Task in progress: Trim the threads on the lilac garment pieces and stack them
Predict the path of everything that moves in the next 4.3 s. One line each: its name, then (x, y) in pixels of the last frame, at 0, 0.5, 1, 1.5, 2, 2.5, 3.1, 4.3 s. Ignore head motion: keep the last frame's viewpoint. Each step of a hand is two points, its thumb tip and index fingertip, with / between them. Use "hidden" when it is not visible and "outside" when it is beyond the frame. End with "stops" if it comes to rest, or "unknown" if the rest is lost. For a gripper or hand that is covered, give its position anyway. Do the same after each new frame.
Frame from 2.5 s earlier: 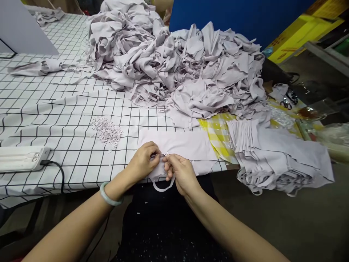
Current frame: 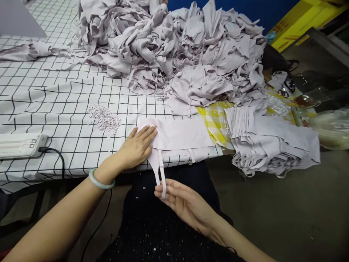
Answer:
lilac garment piece with straps: (174, 138) (187, 136) hidden outside (347, 123) (341, 114) (318, 119) (322, 118)
left hand: (149, 146)/(159, 132) (142, 123)/(136, 123) (210, 97)/(194, 80) (272, 108)/(264, 98) (253, 113)/(253, 98) (248, 106)/(247, 92) (263, 119)/(262, 108) (134, 115)/(138, 110)
right hand: (168, 185)/(161, 182) (205, 122)/(206, 123) outside (348, 127)/(343, 129) (302, 124)/(298, 123) (300, 114)/(298, 114) (288, 119)/(281, 112) (233, 132)/(235, 123)

